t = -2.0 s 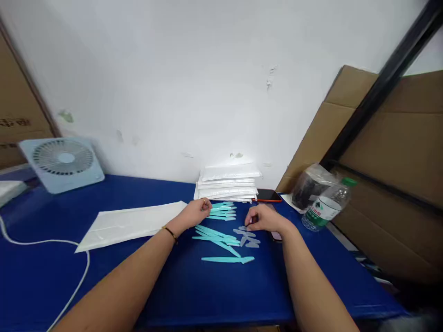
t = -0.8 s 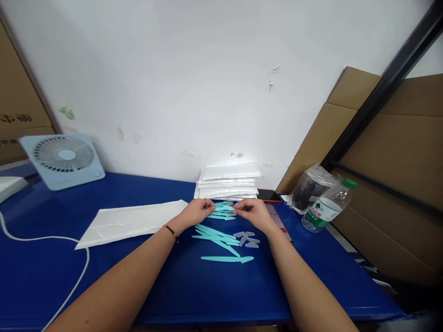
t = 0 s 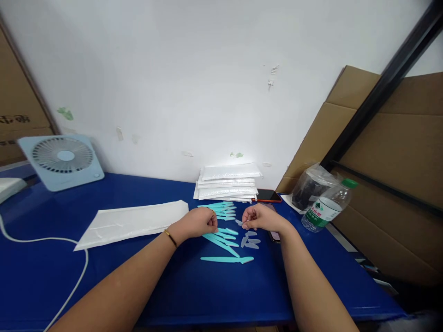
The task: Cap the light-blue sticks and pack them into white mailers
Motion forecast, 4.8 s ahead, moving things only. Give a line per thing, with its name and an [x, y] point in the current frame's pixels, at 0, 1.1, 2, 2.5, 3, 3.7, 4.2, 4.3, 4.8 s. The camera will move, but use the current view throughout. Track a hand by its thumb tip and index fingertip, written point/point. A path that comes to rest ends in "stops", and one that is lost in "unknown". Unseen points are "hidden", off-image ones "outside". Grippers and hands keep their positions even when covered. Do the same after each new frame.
left hand: [218, 230]/[215, 231] [216, 228]/[215, 228] [217, 219]/[215, 220] [216, 231]/[215, 230] [210, 225]/[212, 228] stops
right hand: [244, 228]/[244, 225] [251, 230]/[250, 227] [235, 221]/[234, 220] [242, 240]/[241, 237] [246, 229]/[246, 227] [243, 230]/[240, 230] stops

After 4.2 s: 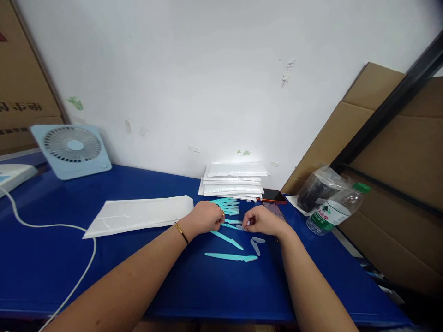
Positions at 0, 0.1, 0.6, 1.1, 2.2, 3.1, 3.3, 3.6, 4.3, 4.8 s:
light-blue stick: [231, 256] [231, 256] [231, 256] [231, 256] [231, 256] [231, 256] [235, 248] [232, 221] [228, 204] [230, 206]
clear plastic cap: [255, 247] [255, 247] [255, 247] [255, 247] [255, 247] [255, 247] [251, 238] [253, 214] [255, 201] [246, 204]
left hand: [213, 223]/[219, 225] [213, 223]/[218, 225] [214, 223]/[218, 225] [221, 221]/[224, 224] [223, 235]/[223, 228] [235, 239]/[232, 231] [231, 250]/[231, 249] [228, 225]/[230, 226] [226, 206]/[226, 204] [227, 207]/[227, 206]
right hand: [248, 231]/[244, 229] [247, 230]/[244, 229] [247, 230]/[243, 230] [242, 230]/[238, 230] [260, 241]/[257, 236] [256, 243]/[248, 234] [255, 244]/[253, 237] [251, 219]/[248, 216] [258, 197]/[257, 198] [250, 201]/[250, 203]

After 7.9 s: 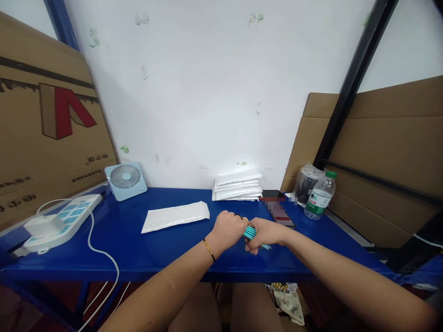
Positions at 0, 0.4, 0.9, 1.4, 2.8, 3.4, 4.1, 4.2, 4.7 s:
white bubble mailer: [176, 217] [176, 217] [194, 216] [207, 250] [228, 213] [232, 243] [237, 237] [235, 234] [232, 217]
bunch of light-blue sticks: [250, 232] [246, 232] [252, 227] [263, 228] hidden hidden hidden hidden hidden
left hand: [241, 224]/[240, 226] [217, 231]/[217, 201] [204, 201]/[202, 203] [215, 280]/[214, 223] [235, 220]/[229, 195] [213, 260]/[240, 243] [226, 275]/[236, 269] [230, 268]/[241, 264] [237, 245]/[241, 238]
right hand: [249, 251]/[249, 245] [244, 249]/[253, 249] [257, 245]/[262, 242] [270, 244]/[272, 238] [251, 187]/[238, 186] [253, 271]/[250, 270] [250, 277]/[248, 268] [251, 270]/[245, 263] [248, 233]/[246, 235]

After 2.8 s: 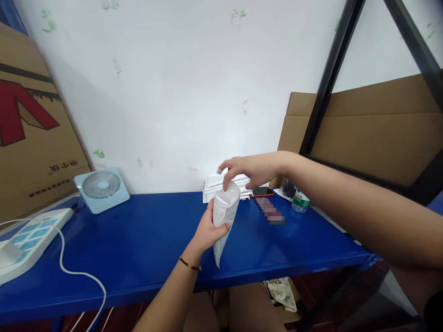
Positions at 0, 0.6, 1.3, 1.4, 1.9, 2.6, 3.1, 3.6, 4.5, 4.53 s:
white bubble mailer: [224, 219] [228, 253] [229, 248] [227, 245] [222, 233] [176, 194] stops
white bubble mailer: [229, 176] [229, 176] [229, 176] [229, 176] [229, 176] [229, 176] [230, 172] [201, 203] [185, 187] [181, 188]
left hand: [230, 224]/[222, 198] [209, 269]/[236, 248] [224, 283]/[234, 275] [227, 276]/[238, 270] [234, 251]/[237, 242] [185, 190]/[184, 192] [191, 197]/[192, 198] [183, 189]/[191, 188] [192, 184]/[183, 178] [189, 185]/[180, 179]
right hand: [245, 190]/[232, 190] [252, 276]/[248, 275] [249, 282]/[246, 272] [249, 274]/[243, 268] [244, 237]/[242, 239] [256, 218]/[254, 215] [244, 165]/[249, 160] [229, 210]/[221, 212] [235, 199]/[235, 207] [236, 198]/[237, 207]

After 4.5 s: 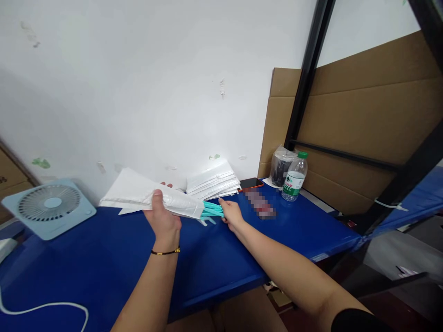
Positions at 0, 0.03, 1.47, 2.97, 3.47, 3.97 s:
white bubble mailer: [154, 196] [148, 198] [129, 239] stops
bunch of light-blue sticks: [212, 209] [211, 210] [214, 220] stops
left hand: [160, 192]/[149, 185] [156, 194]/[145, 187] [144, 221]/[138, 209] [210, 215]/[208, 216] [206, 215]/[203, 215] [202, 212]/[200, 213]
right hand: [220, 198]/[222, 208] [222, 198]/[224, 208] [232, 199]/[229, 200] [236, 215]/[236, 213] [230, 208]/[230, 207] [230, 208]/[230, 206]

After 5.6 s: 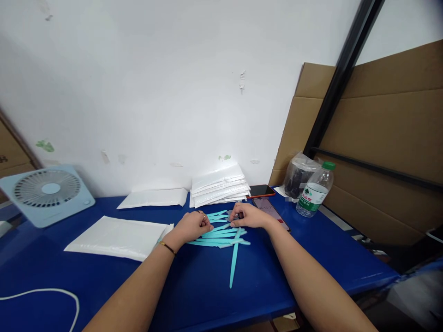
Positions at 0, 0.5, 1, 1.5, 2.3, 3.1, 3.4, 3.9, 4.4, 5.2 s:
left hand: [213, 229]/[208, 232] [208, 225]/[205, 227] [212, 229]/[209, 230] [216, 231]/[212, 227] [224, 226]/[219, 233] [210, 227]/[209, 229] [213, 235]/[210, 232] [215, 231]/[213, 228] [212, 231]/[208, 231] [211, 245]/[208, 241]
right hand: [232, 228]/[231, 223] [231, 224]/[231, 222] [236, 230]/[237, 227] [242, 238]/[239, 231] [244, 236]/[241, 232] [242, 227]/[241, 223] [237, 237]/[236, 231] [241, 233]/[241, 228] [235, 230]/[236, 226] [228, 244]/[230, 240]

